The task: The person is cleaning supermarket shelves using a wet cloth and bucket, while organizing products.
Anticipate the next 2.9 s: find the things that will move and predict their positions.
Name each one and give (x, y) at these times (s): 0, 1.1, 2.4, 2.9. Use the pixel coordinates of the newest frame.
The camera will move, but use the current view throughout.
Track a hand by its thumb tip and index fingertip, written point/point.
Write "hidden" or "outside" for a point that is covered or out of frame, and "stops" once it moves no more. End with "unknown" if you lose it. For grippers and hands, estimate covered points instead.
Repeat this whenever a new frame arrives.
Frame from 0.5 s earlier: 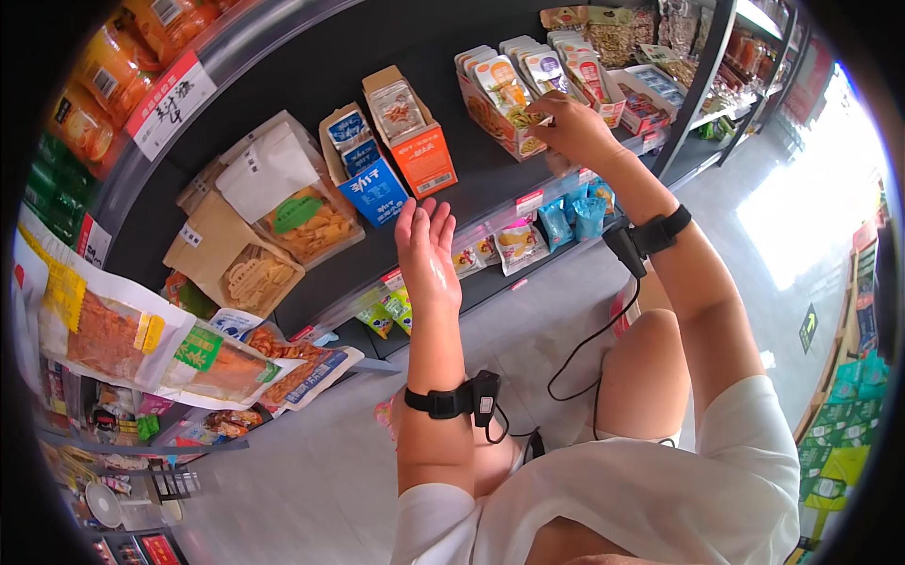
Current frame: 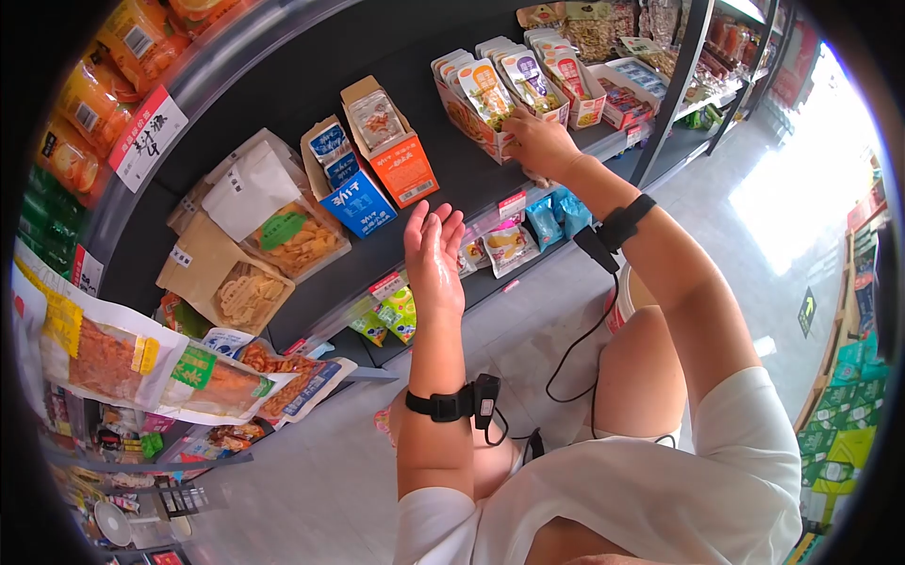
display box of orange-and-white snack packets: (478, 102) (504, 196) (419, 215) (430, 212)
brownish cleaning cloth: (537, 177) (603, 298) (456, 98) (471, 122)
left hand: (431, 217)/(425, 202) (466, 227)/(505, 196) (407, 243)/(442, 211) (412, 239)/(443, 210)
right hand: (511, 150)/(507, 132) (593, 264)/(587, 224) (445, 113)/(440, 96) (465, 146)/(456, 127)

